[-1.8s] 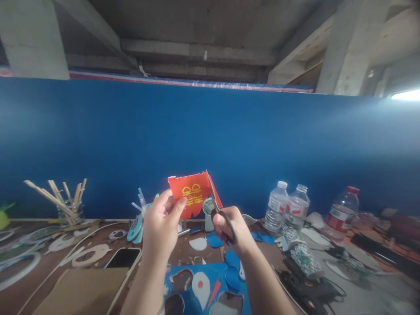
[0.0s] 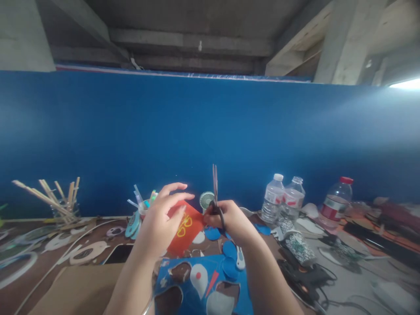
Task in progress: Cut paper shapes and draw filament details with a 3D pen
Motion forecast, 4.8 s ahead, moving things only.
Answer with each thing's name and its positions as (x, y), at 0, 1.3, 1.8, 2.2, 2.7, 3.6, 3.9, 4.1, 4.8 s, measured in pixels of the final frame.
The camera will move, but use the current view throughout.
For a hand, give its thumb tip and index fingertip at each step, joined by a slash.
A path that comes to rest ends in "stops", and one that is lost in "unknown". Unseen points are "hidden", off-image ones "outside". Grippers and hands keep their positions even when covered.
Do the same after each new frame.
black-handled scissors: (216, 203) (196, 209) (199, 210) (196, 213) (193, 213) (192, 210) (191, 211) (190, 211) (202, 215)
red paper with gold character: (186, 227) (168, 181) (179, 184) (185, 179) (186, 179) (183, 177) (182, 177) (181, 176) (187, 180)
left hand: (181, 204)/(193, 199) (173, 197)/(172, 220) (176, 195)/(174, 216) (184, 194)/(185, 201) (184, 195)/(181, 211) (187, 193)/(184, 210) (184, 194)/(175, 215) (182, 196)/(173, 217) (184, 198)/(174, 219)
right hand: (205, 221)/(205, 220) (192, 226)/(194, 240) (192, 223)/(200, 240) (186, 226)/(194, 238) (184, 228)/(191, 238) (178, 220)/(187, 238) (178, 222)/(189, 241) (178, 223)/(191, 242) (191, 232)/(213, 239)

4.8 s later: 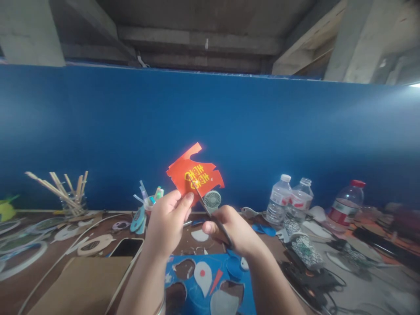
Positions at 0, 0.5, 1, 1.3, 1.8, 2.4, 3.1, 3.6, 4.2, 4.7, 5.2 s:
black-handled scissors: (209, 213) (216, 215) (207, 210) (208, 210) (208, 211) (213, 214) (190, 217) (183, 219) (222, 196) (227, 195) (220, 195)
red paper with gold character: (195, 176) (205, 178) (208, 172) (213, 177) (213, 179) (216, 181) (192, 193) hidden hidden hidden hidden
small plain red paper piece: hidden hidden hidden hidden hidden hidden hidden (170, 212) (197, 203) (200, 201) (193, 197)
left hand: (192, 194)/(181, 215) (196, 197)/(188, 216) (195, 194)/(195, 212) (195, 198)/(192, 220) (195, 198)/(188, 223) (195, 200)/(187, 226) (179, 202)/(168, 215) (171, 214)/(162, 223) (197, 206)/(191, 220) (196, 200)/(192, 217) (188, 197)/(191, 211)
right hand: (199, 229)/(221, 237) (212, 231)/(230, 241) (199, 227)/(206, 236) (204, 231)/(204, 234) (208, 235)/(212, 238) (214, 241)/(221, 240) (184, 224)/(197, 242) (178, 224)/(183, 246) (201, 208)/(203, 211) (203, 205)/(204, 210) (200, 204)/(196, 208)

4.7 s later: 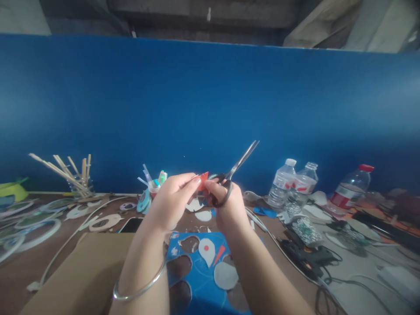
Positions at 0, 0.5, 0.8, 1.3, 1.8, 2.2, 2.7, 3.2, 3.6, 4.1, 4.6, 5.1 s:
black-handled scissors: (231, 173) (224, 173) (218, 176) (195, 234) (201, 232) (206, 229) (228, 176) (231, 175) (233, 176) (234, 173) (232, 174) (230, 173)
small plain red paper piece: (203, 179) (196, 174) (186, 171) (115, 160) (116, 161) (119, 160) (187, 169) (196, 177) (198, 177) (194, 176) (195, 177) (200, 177)
tiny red paper circle: (206, 248) (206, 248) (206, 248) hidden hidden hidden (198, 184) hidden hidden hidden hidden hidden
left hand: (199, 178)/(195, 195) (191, 175)/(195, 188) (179, 173)/(177, 190) (118, 174)/(122, 190) (119, 173)/(122, 188) (122, 172)/(127, 187) (181, 172)/(184, 187) (191, 178)/(189, 195) (193, 178)/(196, 191) (192, 178)/(192, 191) (194, 178)/(196, 188) (198, 181)/(199, 190)
right hand: (206, 183)/(207, 189) (203, 181)/(200, 186) (202, 195)/(202, 197) (209, 244)/(206, 233) (213, 248)/(208, 238) (207, 249)/(209, 240) (201, 184)/(203, 186) (201, 184)/(203, 185) (201, 184)/(204, 185) (209, 179)/(209, 186) (206, 182)/(207, 187) (207, 182)/(208, 189)

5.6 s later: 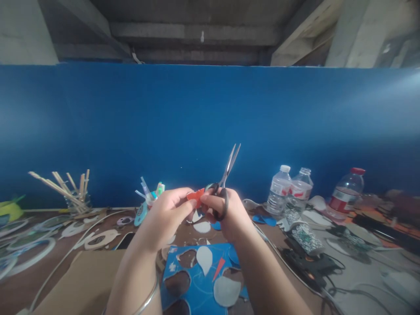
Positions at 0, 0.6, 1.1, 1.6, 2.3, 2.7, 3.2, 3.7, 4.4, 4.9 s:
black-handled scissors: (222, 184) (224, 183) (223, 183) (229, 184) (196, 205) (193, 203) (194, 202) (201, 203) stops
small plain red paper piece: (196, 196) (200, 193) (200, 193) (205, 186) (184, 174) (188, 176) (191, 176) (202, 181) (204, 184) (202, 185)
left hand: (196, 199)/(195, 213) (196, 196)/(195, 210) (196, 197)/(193, 211) (193, 189)/(194, 205) (179, 183)/(182, 199) (181, 185)/(182, 202) (186, 186)/(183, 203) (194, 190)/(184, 213) (197, 194)/(185, 218) (195, 194)/(183, 217)
right hand: (202, 199)/(205, 204) (204, 200)/(207, 201) (204, 201)/(207, 203) (205, 192)/(211, 199) (190, 219)/(199, 226) (175, 222)/(190, 229) (176, 216)/(188, 225) (184, 228)/(182, 228) (182, 231)/(180, 228) (181, 230)/(178, 229)

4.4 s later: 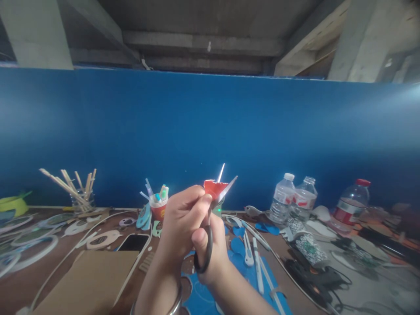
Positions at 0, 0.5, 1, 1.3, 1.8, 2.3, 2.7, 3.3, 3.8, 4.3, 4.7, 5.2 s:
black-handled scissors: (213, 207) (211, 206) (211, 206) (211, 207) (210, 205) (203, 207) (204, 208) (207, 208) (212, 210) (212, 211) (212, 213) (209, 212)
small plain red paper piece: (215, 188) (213, 188) (213, 188) (211, 188) (210, 187) (196, 183) (196, 183) (198, 185) (203, 190) (203, 191) stops
left hand: (207, 197)/(196, 221) (206, 197)/(194, 219) (204, 198)/(194, 220) (202, 197)/(194, 219) (203, 196)/(193, 219) (188, 193)/(183, 214) (188, 193)/(186, 214) (189, 193)/(186, 215) (193, 198)/(189, 217) (195, 200)/(190, 219) (194, 202)/(188, 220) (192, 201)/(183, 220)
right hand: (196, 233)/(189, 230) (195, 231)/(187, 231) (194, 233)/(188, 231) (196, 233)/(188, 231) (194, 230)/(190, 234) (189, 231)/(204, 239) (190, 231)/(208, 237) (194, 234)/(211, 240) (203, 243)/(227, 240) (203, 241)/(227, 240) (205, 242)/(230, 240) (199, 242)/(221, 244)

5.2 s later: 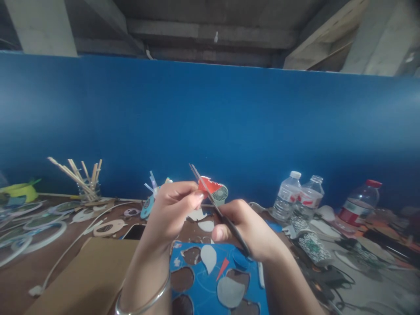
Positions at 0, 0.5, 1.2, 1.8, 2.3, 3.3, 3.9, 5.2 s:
black-handled scissors: (215, 205) (217, 208) (217, 208) (216, 208) (216, 207) (247, 187) (247, 184) (244, 183)
small plain red paper piece: (208, 186) (210, 190) (209, 191) (208, 189) (203, 189) (214, 189) (213, 197) (211, 186)
left hand: (199, 193)/(190, 212) (201, 199)/(193, 216) (201, 199)/(191, 215) (198, 197)/(191, 212) (197, 196)/(185, 213) (208, 189)/(207, 209) (210, 195)/(202, 213) (207, 187)/(202, 206)
right hand: (206, 235)/(227, 237) (210, 240)/(234, 239) (212, 239)/(236, 238) (216, 234)/(240, 232) (212, 230)/(237, 234) (218, 192)/(219, 197) (218, 194)/(220, 199) (221, 190)/(217, 197)

